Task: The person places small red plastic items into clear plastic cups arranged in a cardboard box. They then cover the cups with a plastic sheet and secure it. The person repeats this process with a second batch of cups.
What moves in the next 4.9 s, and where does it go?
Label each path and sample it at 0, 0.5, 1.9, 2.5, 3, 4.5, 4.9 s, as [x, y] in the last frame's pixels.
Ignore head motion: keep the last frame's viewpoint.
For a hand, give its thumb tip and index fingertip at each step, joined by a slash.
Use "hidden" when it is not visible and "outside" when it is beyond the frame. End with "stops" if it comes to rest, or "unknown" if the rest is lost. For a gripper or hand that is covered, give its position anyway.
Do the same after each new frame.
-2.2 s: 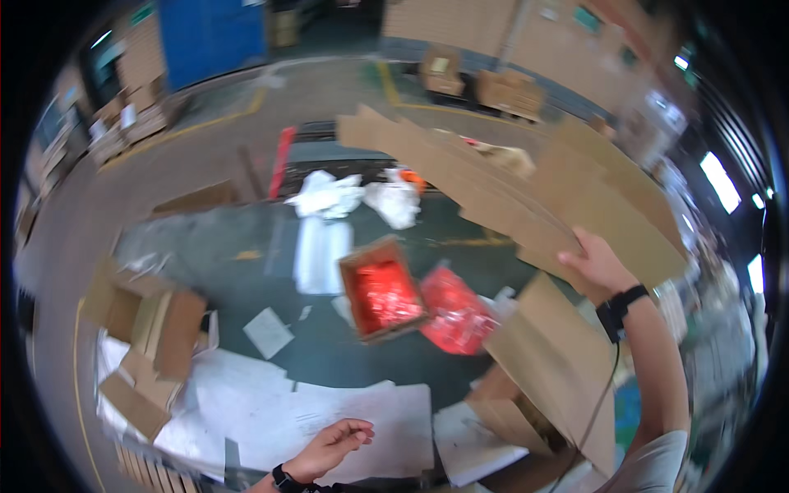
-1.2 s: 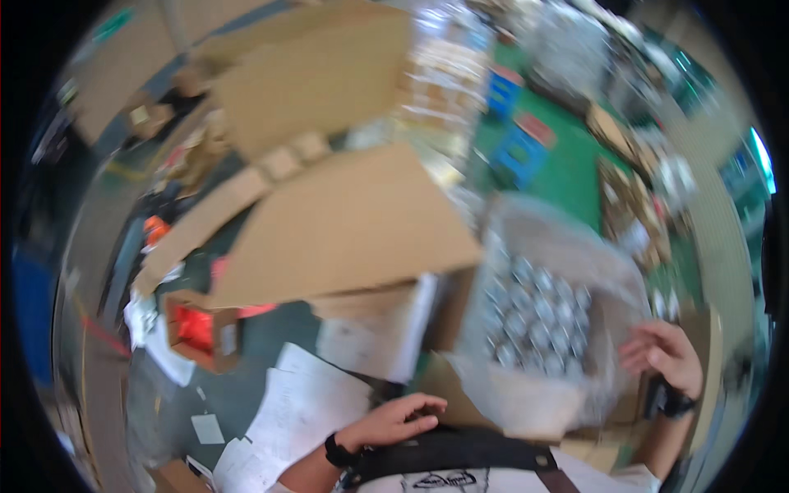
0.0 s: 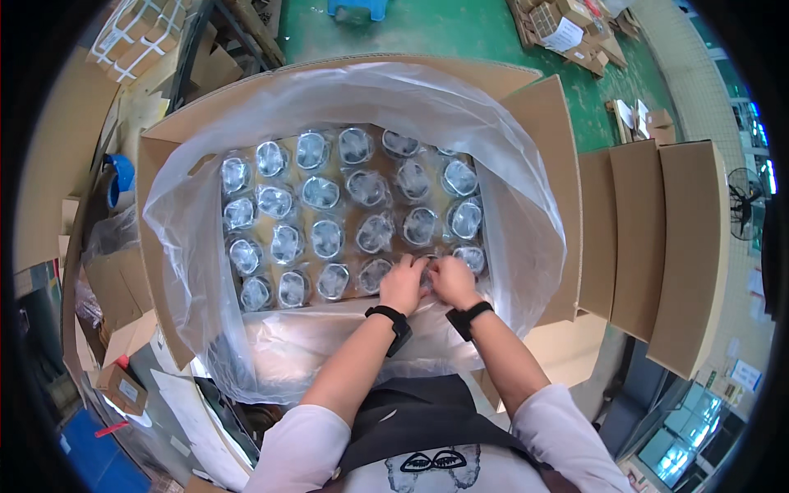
left hand: [422, 289]/[426, 262] [413, 310]/[406, 295] [449, 276]/[446, 270] [440, 255]/[442, 249] [421, 239]/[422, 232] [424, 240]/[421, 238] [367, 245]/[366, 239]
right hand: [431, 273]/[435, 275] [465, 284]/[472, 268] [471, 279]/[472, 284] [477, 265]/[482, 255] [483, 297]/[479, 290] [489, 221]/[494, 207] [422, 265]/[419, 258]

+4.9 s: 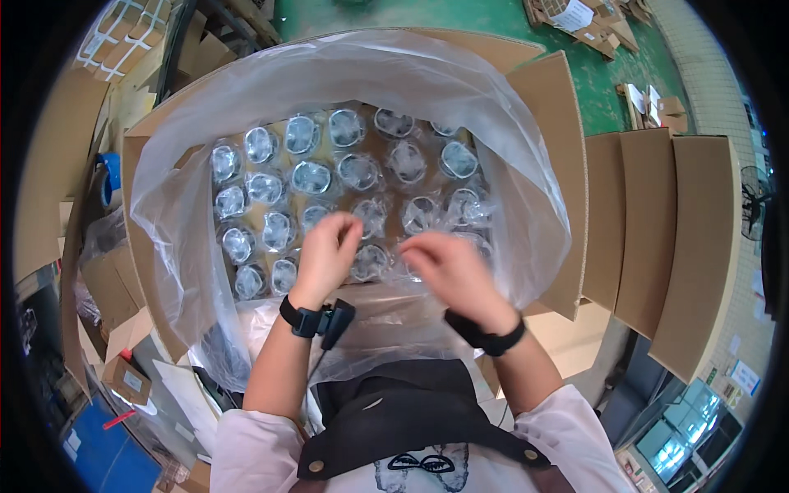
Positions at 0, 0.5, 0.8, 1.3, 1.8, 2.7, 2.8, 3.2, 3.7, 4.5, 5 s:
left hand: [361, 233]/[360, 227] [367, 271]/[361, 248] [378, 279]/[368, 245] [361, 276]/[362, 262] [381, 305]/[378, 301] [352, 228]/[348, 227] [344, 221]/[340, 220] [373, 245]/[378, 234] [317, 239]/[313, 210] [301, 236]/[300, 229] [283, 194]/[283, 194]
right hand: [416, 256]/[413, 249] [374, 258]/[380, 258] [390, 262]/[396, 266] [411, 254]/[412, 242] [381, 223]/[391, 221] [413, 202]/[418, 195] [413, 199]/[416, 189] [412, 203]/[413, 177] [323, 224]/[326, 224] [353, 210]/[354, 201] [350, 250]/[342, 247]

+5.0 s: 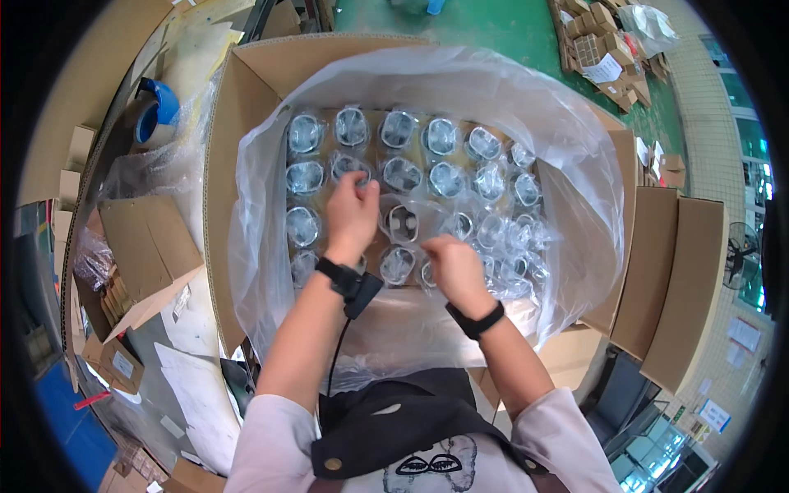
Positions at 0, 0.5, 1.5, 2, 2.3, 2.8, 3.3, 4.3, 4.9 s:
left hand: [372, 184]/[367, 183] [379, 281]/[375, 278] [364, 280]/[359, 266] [338, 276]/[336, 267] [332, 283]/[326, 277] [336, 277]/[331, 276] [318, 285]/[313, 276] [347, 226]/[340, 220] [343, 251]/[341, 240]
right hand: [436, 252]/[427, 248] [388, 269]/[390, 269] [397, 321]/[414, 311] [414, 265]/[416, 260] [349, 276]/[351, 279] [364, 270]/[369, 268] [358, 272]/[357, 272] [347, 202]/[352, 203] [368, 226]/[373, 211]

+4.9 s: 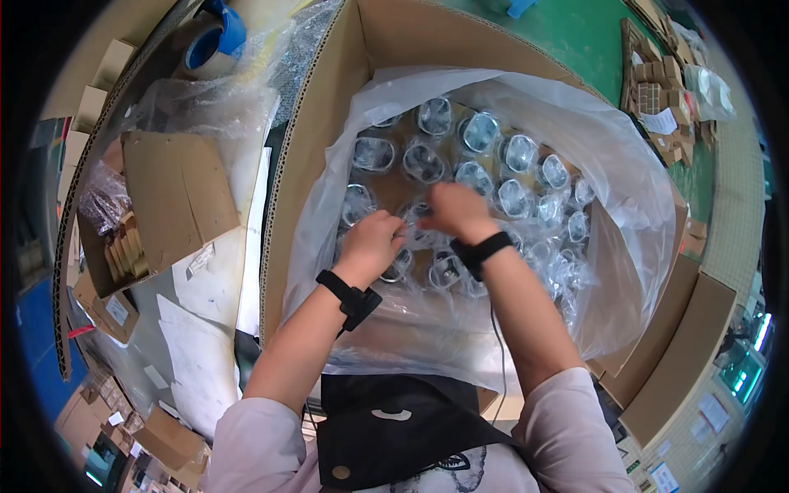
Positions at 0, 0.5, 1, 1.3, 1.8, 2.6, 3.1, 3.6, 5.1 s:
left hand: [397, 242]/[398, 230] [382, 226]/[377, 207] [390, 159]/[391, 153] [411, 170]/[415, 154] [423, 184]/[420, 156] [393, 167]/[395, 150] [401, 147]/[385, 123] [468, 190]/[473, 182] [467, 206]/[483, 194]
right hand: [428, 223]/[437, 209] [452, 220]/[466, 213] [451, 163]/[448, 165] [418, 174]/[420, 171] [448, 183]/[445, 170] [441, 164]/[451, 150] [441, 170]/[443, 163] [477, 181]/[474, 179] [506, 227]/[499, 226]

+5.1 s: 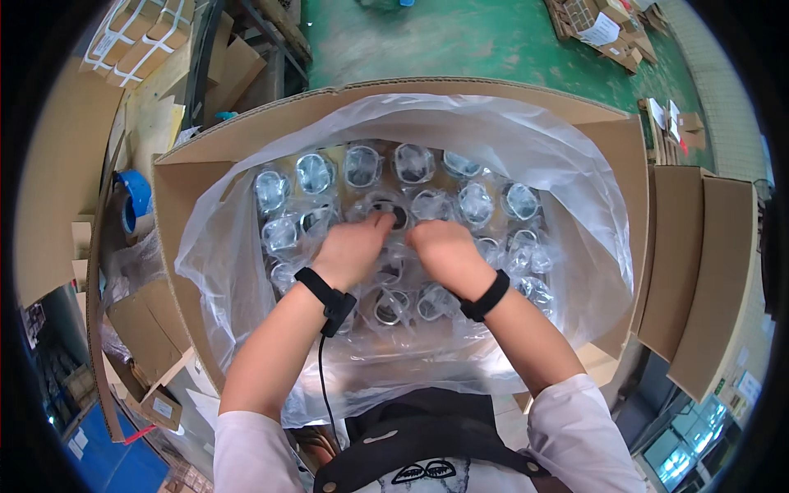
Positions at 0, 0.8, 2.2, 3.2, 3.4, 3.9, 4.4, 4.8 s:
left hand: [373, 244]/[385, 225] [438, 236]/[425, 208] [433, 234]/[436, 219] [475, 217]/[471, 206] [446, 227]/[446, 220] [476, 220]/[463, 180] [461, 204]/[460, 172] [428, 239]/[418, 205]
right hand: [422, 246]/[416, 248] [448, 211]/[443, 212] [464, 206]/[455, 198] [506, 216]/[505, 215] [501, 243]/[502, 237] [486, 206]/[491, 210] [521, 210]/[523, 197] [464, 202]/[459, 201]

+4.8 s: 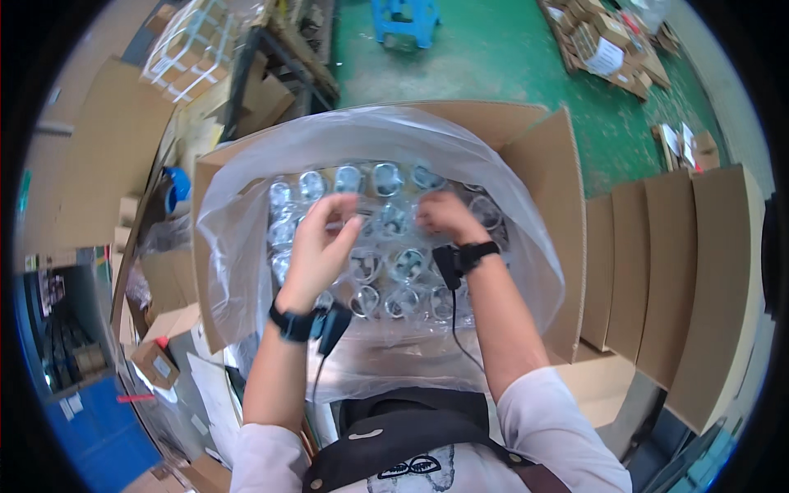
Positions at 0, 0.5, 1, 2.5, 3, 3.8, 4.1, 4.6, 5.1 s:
small cardboard box of red items: [154, 365] [154, 365] [154, 365] [203, 369] [191, 380] [199, 370] stops
handful of small red plastic packets: hidden [144, 376] [144, 376] [226, 359] [201, 357] [213, 368] [212, 372] [212, 366] [382, 359]
left hand: [358, 226]/[352, 202] [266, 394]/[263, 374] [152, 355]/[148, 353] [234, 409]/[227, 395] [215, 413]/[201, 403] [189, 377]/[189, 364] [189, 374]/[187, 359] [178, 378]/[174, 362] [389, 368]/[395, 357]
right hand: [420, 213]/[419, 214] [407, 226]/[409, 223] [245, 285]/[248, 273] [216, 361]/[213, 355] [189, 359]/[187, 354] [197, 380]/[186, 364] [188, 383]/[176, 377] [188, 384]/[177, 368] [488, 301]/[483, 298]

